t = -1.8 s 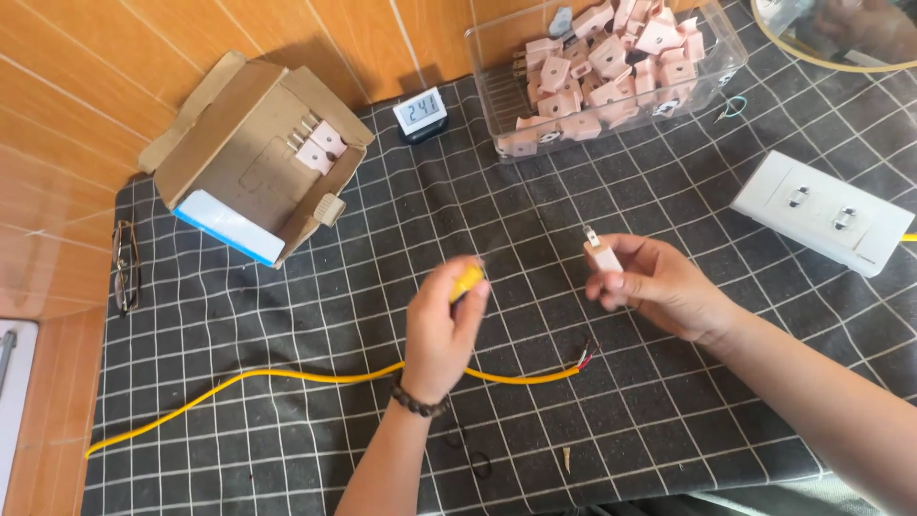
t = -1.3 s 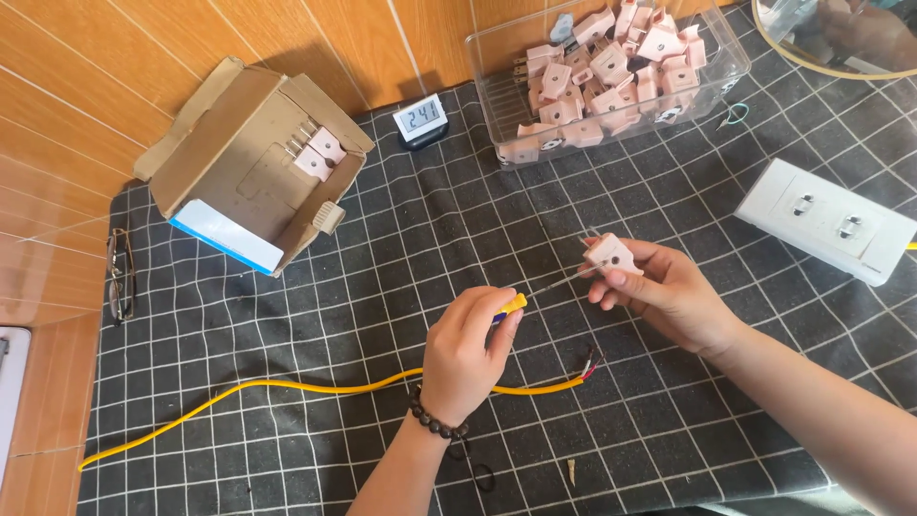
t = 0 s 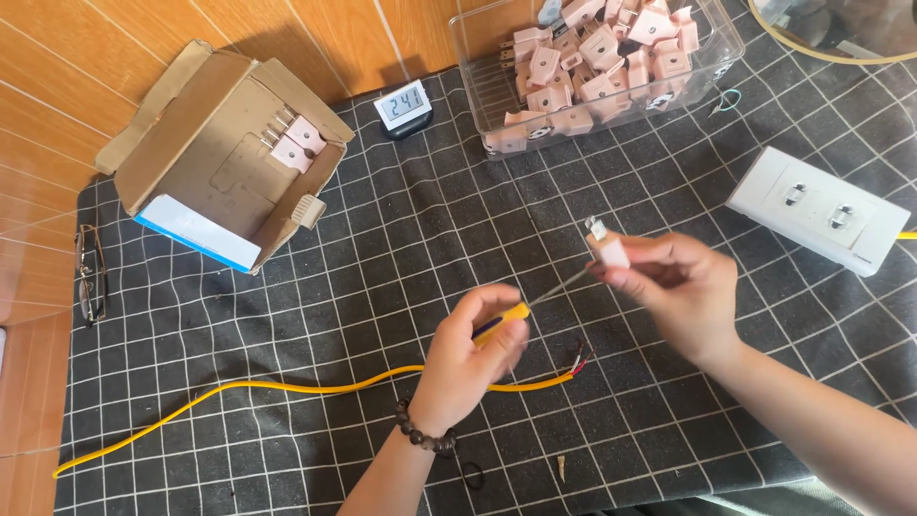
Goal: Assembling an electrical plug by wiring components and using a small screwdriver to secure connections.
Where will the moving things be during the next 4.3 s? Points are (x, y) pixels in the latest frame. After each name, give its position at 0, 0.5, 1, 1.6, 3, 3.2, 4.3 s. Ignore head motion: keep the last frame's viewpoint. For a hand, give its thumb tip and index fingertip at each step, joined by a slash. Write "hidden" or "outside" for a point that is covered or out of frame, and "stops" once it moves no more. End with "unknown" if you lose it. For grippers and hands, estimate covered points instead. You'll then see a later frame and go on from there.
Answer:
pink plug housing: (609, 251) (606, 261) (599, 263) stops
left hand: (512, 318)/(522, 308) (494, 310)/(500, 281) (492, 309)/(500, 282) (482, 297)/(501, 301) (508, 309)/(510, 281) (492, 302)/(503, 294) (498, 305)/(497, 274)
right hand: (612, 282)/(620, 256) (600, 292)/(613, 269) (591, 290)/(606, 272) (587, 289)/(600, 272) (594, 274)/(602, 266) stops

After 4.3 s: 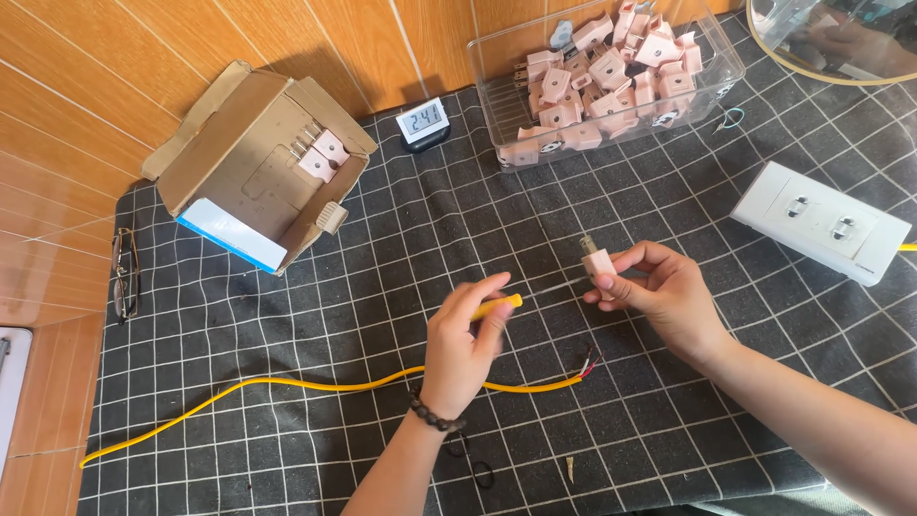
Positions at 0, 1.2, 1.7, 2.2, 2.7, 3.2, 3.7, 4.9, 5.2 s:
pink plug housing: (600, 267) (594, 268) (601, 267) (604, 269) (621, 270) (655, 237) (666, 229) (653, 244) (665, 223)
left hand: (506, 306)/(505, 277) (506, 305)/(504, 280) (497, 301)/(502, 289) (494, 299)/(500, 290) (495, 299)/(497, 289) (496, 301)/(497, 293) (498, 305)/(503, 299) stops
right hand: (596, 279)/(604, 273) (592, 277)/(597, 250) (596, 275)/(591, 246) (599, 275)/(604, 246) (599, 266)/(595, 255) (647, 220)/(627, 225) (640, 228)/(647, 217) (637, 259)/(644, 237) (658, 231)/(657, 222)

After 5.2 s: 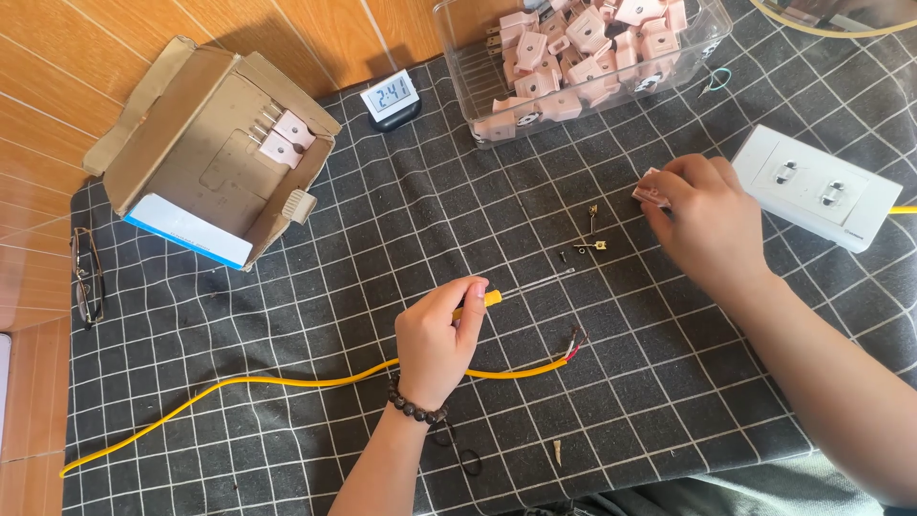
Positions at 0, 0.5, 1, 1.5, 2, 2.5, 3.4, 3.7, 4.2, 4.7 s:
left hand: (479, 288)/(486, 285) (484, 289)/(483, 281) (481, 287)/(487, 279) (506, 303)/(502, 280) (501, 302)/(505, 284) (491, 298)/(504, 290) (497, 293)/(501, 274) (491, 292)/(500, 284) (500, 295)/(502, 271) (498, 296)/(498, 271)
right hand: (645, 201)/(644, 192) (600, 247)/(596, 237) (599, 237)/(593, 225) (596, 239)/(589, 235) (595, 246)/(588, 244) (589, 257)/(588, 254) (591, 253)/(588, 246) stops

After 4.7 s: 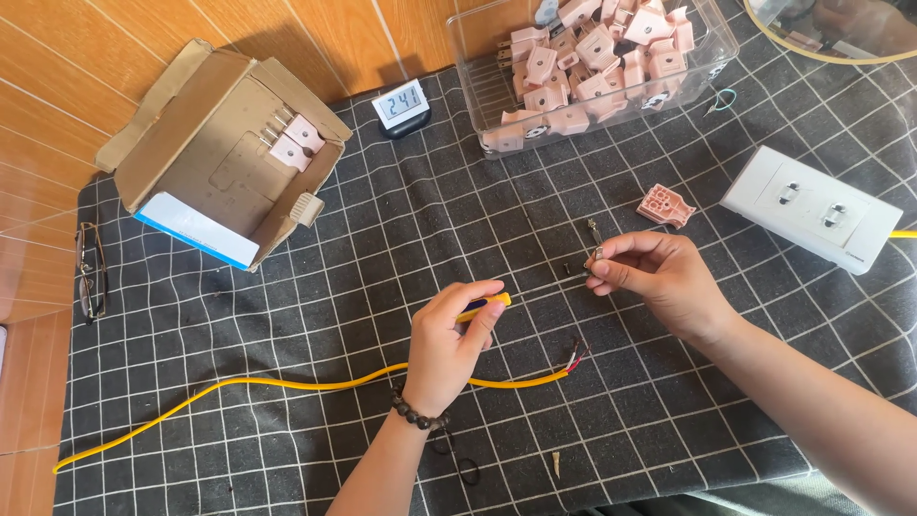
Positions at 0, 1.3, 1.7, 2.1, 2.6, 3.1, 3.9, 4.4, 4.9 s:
metal plug prong: (593, 262) hidden hidden (630, 250) stops
metal plug prong: (593, 229) (586, 237) (586, 257) (585, 278) (584, 306) (577, 284) (597, 266) stops
left hand: (501, 308)/(501, 283) (488, 301)/(491, 284) (490, 301)/(493, 285) (488, 301)/(493, 288) (483, 300)/(489, 289) (482, 297)/(489, 285) (506, 312)/(504, 293) (494, 311)/(512, 304) (482, 302)/(495, 296)
right hand: (594, 267)/(595, 260) (605, 264)/(597, 250) (612, 273)/(606, 264) (606, 316)/(596, 305) (591, 314)/(575, 305) (581, 297)/(571, 287) (600, 266)/(583, 259) (597, 273)/(588, 267) (591, 275)/(587, 266)

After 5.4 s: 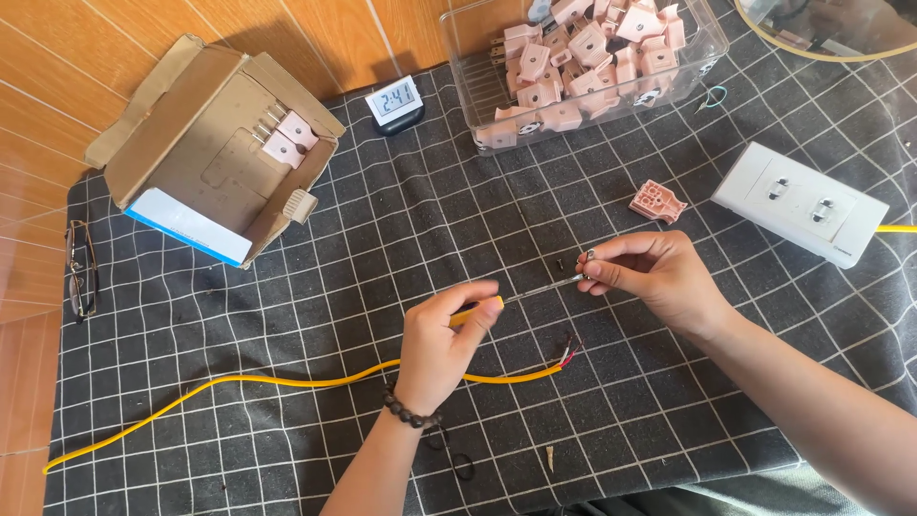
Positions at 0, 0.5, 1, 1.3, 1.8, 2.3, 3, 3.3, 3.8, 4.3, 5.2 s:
yellow-handled screwdriver: (496, 304) (494, 296) (438, 265) (450, 277) stops
yellow cable: (311, 383) (311, 383) (311, 383) (311, 383) (311, 383) (314, 392) (314, 363) (316, 365) (317, 375) (318, 363) (320, 377)
metal plug prong: (587, 265) (586, 264) (586, 264) (586, 263) (590, 253) (597, 245) (576, 306) (574, 311) (575, 303) (574, 312) (581, 313)
left hand: (493, 300)/(498, 285) (499, 305)/(499, 277) (440, 268)/(437, 256) (453, 279)/(448, 269) (544, 408)/(526, 379) (533, 343)/(527, 344) (512, 331)/(545, 315) (512, 338)/(546, 323) (523, 345)/(553, 331) (514, 346)/(546, 335) (530, 351)/(556, 337)
right hand: (585, 270)/(581, 261) (584, 270)/(581, 261) (580, 276)/(579, 262) (580, 278)/(580, 262) (593, 265)/(592, 253) (604, 246)/(594, 245) (580, 304)/(568, 302) (581, 311)/(567, 311) (581, 302)/(564, 297) (578, 310)/(563, 309) (586, 316)/(576, 311)

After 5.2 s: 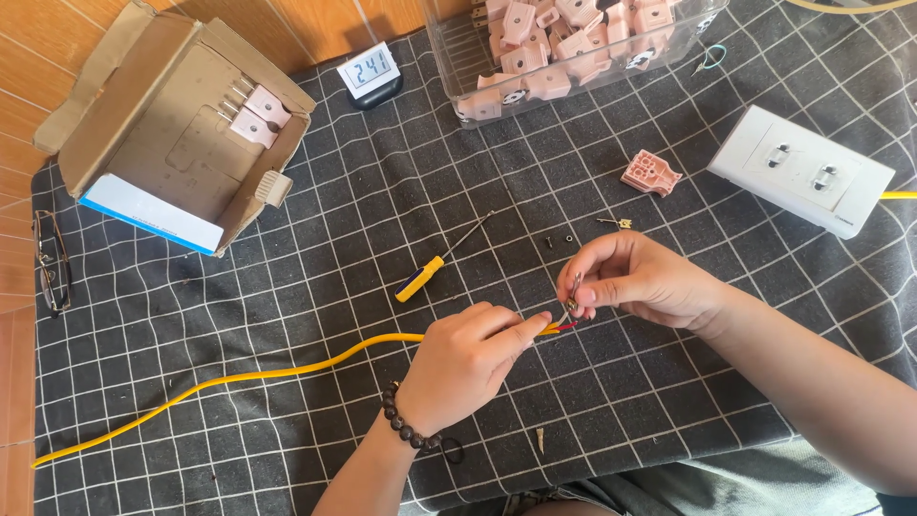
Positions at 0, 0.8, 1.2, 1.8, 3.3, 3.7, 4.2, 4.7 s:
yellow-handled screwdriver: (436, 264) (436, 264) (436, 264) (436, 264) (463, 300) (469, 294) (465, 294) (476, 293)
metal plug prong: (573, 295) (570, 301) (565, 301) (563, 301) (562, 264) stops
left hand: (520, 335)/(547, 320) (513, 338)/(543, 325) (504, 333)/(538, 323) (472, 291)/(474, 261) (452, 292)/(461, 298) (460, 300)/(477, 304) (458, 302)/(467, 276) (465, 303)/(482, 309)
right hand: (579, 298)/(569, 292) (574, 302)/(565, 297) (572, 300)/(561, 296) (560, 302)/(552, 292) (563, 266)/(555, 258) stops

